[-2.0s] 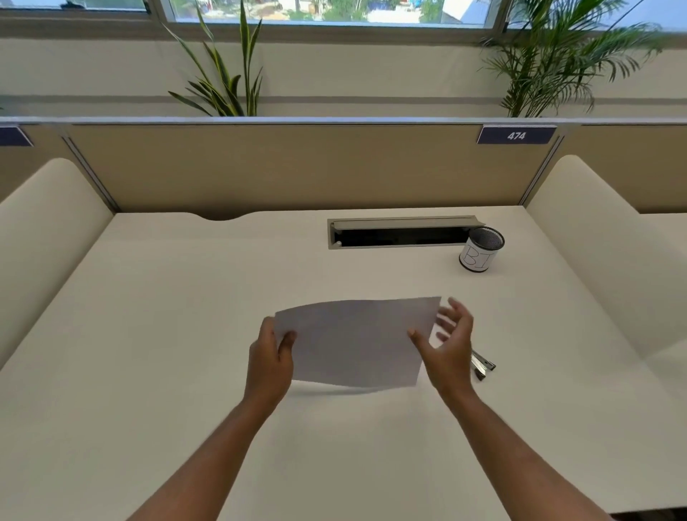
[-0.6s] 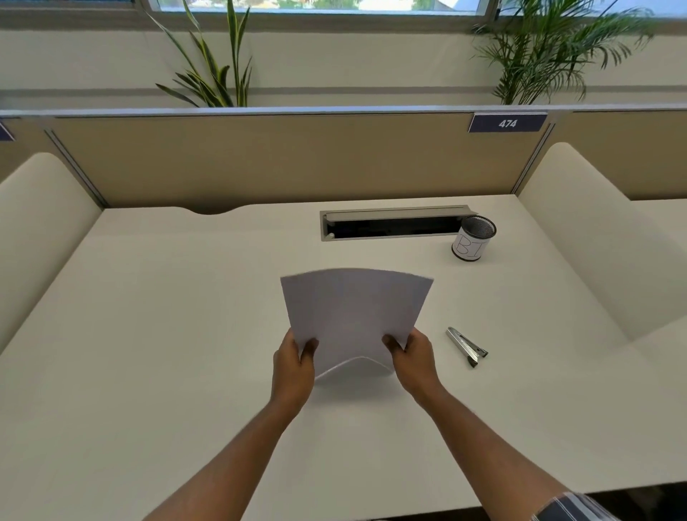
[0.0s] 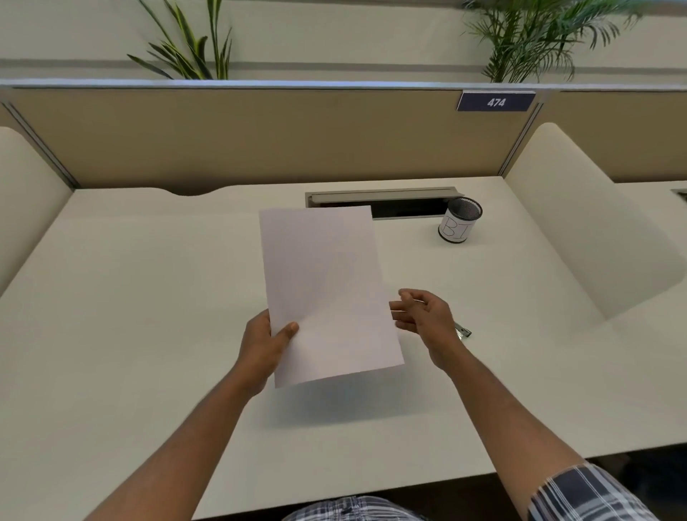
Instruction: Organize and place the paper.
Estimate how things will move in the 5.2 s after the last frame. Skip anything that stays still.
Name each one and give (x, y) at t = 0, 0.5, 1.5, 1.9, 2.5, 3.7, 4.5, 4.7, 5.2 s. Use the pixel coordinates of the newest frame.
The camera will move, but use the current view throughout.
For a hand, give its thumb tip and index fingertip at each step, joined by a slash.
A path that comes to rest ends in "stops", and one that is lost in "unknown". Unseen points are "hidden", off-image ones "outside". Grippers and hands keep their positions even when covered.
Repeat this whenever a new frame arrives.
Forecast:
white paper sheets: (327, 292) (316, 290) (311, 282) (305, 279) (303, 277) (308, 272) (307, 271) stops
small metal stapler: (462, 331) (451, 327) (398, 353) (393, 362) (391, 360) (385, 349) (384, 343) (383, 343) (394, 347)
left hand: (293, 325)/(292, 312) (287, 326)/(285, 314) (285, 317)/(282, 305) (280, 315)/(277, 303) (277, 316)/(273, 303) stops
right hand: (405, 298)/(403, 297) (443, 348)/(465, 331) (415, 334)/(405, 328) (392, 346)/(382, 347) (387, 352)/(383, 335) (382, 344)/(375, 340) (380, 338)/(376, 338) (379, 338)/(376, 337) (387, 341)/(386, 328)

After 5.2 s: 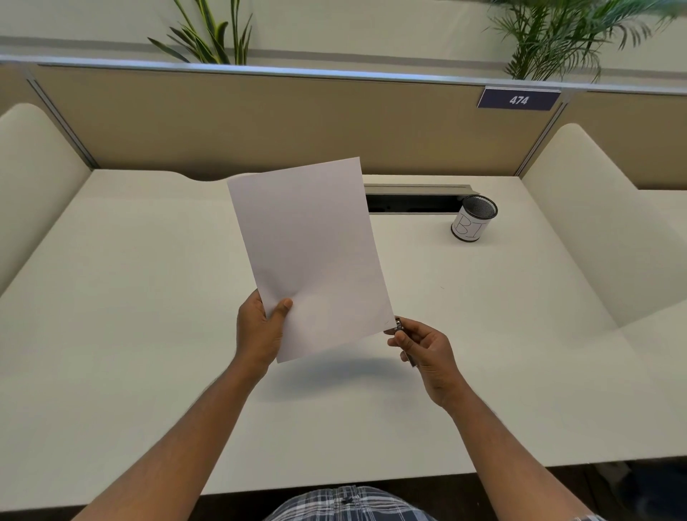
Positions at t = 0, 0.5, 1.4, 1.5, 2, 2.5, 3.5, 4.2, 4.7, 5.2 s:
white paper sheets: (315, 259) (310, 265) (326, 323) (334, 337) (336, 334) (340, 348) (341, 348) (349, 336) (340, 323) (322, 346)
small metal stapler: (404, 339) (421, 351) (447, 369) stops
left hand: (287, 300)/(284, 287) (287, 302)/(283, 290) (294, 294)/(280, 277) (312, 292)/(312, 278) (342, 298)/(343, 296) (342, 301)/(342, 301) (345, 301)/(344, 301) (347, 295)/(331, 276) (316, 274)/(315, 272) (308, 265)/(313, 274)
right hand: (396, 334)/(395, 322) (408, 362)/(416, 343) (367, 317)/(370, 317) (358, 313)/(362, 313) (359, 302)/(357, 299) (352, 302)/(349, 305) (355, 306)/(356, 316) (360, 300)/(360, 295) (361, 285)/(357, 273) (368, 296)/(395, 270)

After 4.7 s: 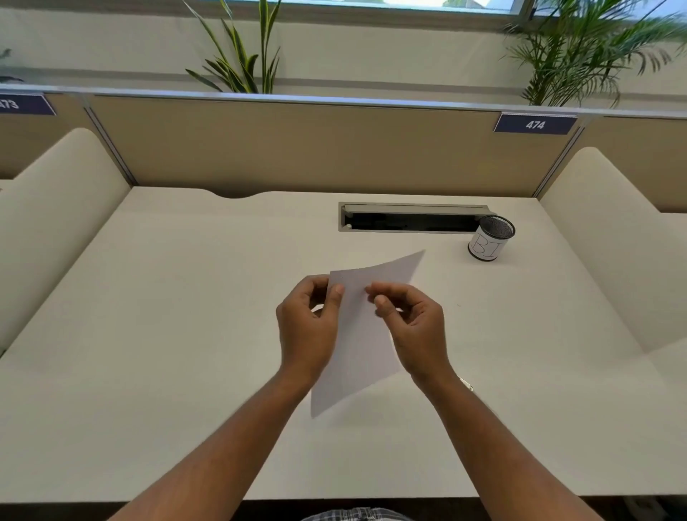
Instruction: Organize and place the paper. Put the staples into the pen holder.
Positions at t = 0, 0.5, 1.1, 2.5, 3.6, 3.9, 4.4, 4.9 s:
white paper sheets: (360, 333) (342, 354) (360, 334) (327, 267) (296, 225) stops
left hand: (337, 285)/(337, 283) (331, 277)/(335, 285) (326, 290)/(322, 288) (278, 262)/(280, 265) (264, 220)/(260, 223) (263, 221)/(260, 224) (263, 223)/(259, 224) (279, 235)/(260, 223)
right hand: (380, 298)/(376, 286) (386, 309)/(413, 285) (407, 312)/(408, 302) (368, 273)/(367, 266) (330, 226)/(330, 227) (329, 228)/(331, 227) (328, 227)/(332, 225) (325, 235)/(336, 225)

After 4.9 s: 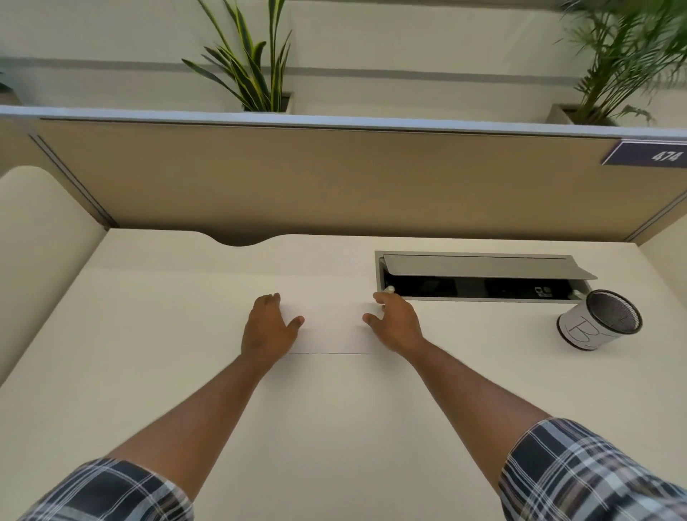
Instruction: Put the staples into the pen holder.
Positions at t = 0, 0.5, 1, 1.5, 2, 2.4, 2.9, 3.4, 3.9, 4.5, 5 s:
left hand: (301, 317)/(273, 295) (372, 403)/(342, 351) (478, 470)/(441, 404) (535, 480)/(490, 410) (527, 439)/(501, 388) stops
right hand: (365, 316)/(377, 296) (412, 396)/(432, 346) (522, 473)/(539, 420) (582, 484)/(586, 447) (584, 474)/(578, 440) (581, 462)/(576, 443) (590, 438)/(580, 431) (569, 441)/(561, 437) (570, 431)/(566, 418) (587, 443)/(583, 437) (561, 455)/(572, 447)

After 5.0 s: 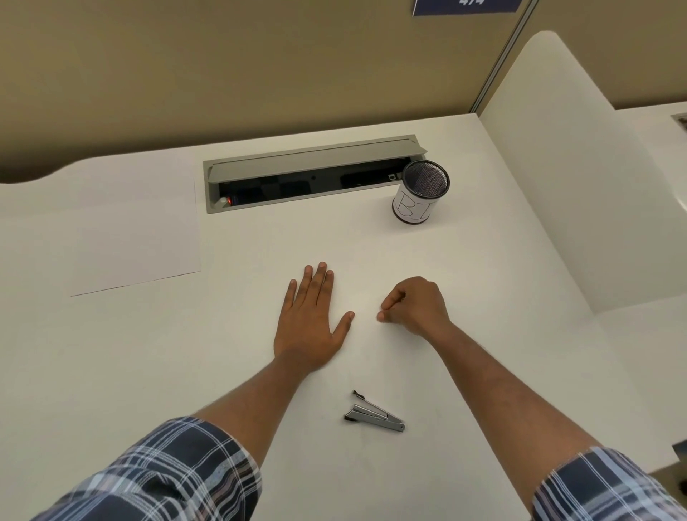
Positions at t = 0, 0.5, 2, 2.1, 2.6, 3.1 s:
tiny metal staple: hidden hidden (403, 245) (409, 230) (432, 173) (425, 172)
right hand: (380, 319)/(390, 310) (381, 322)/(388, 308) (412, 249)/(407, 240) (417, 237)/(412, 228) (444, 176)/(436, 170) (434, 177)/(427, 180)

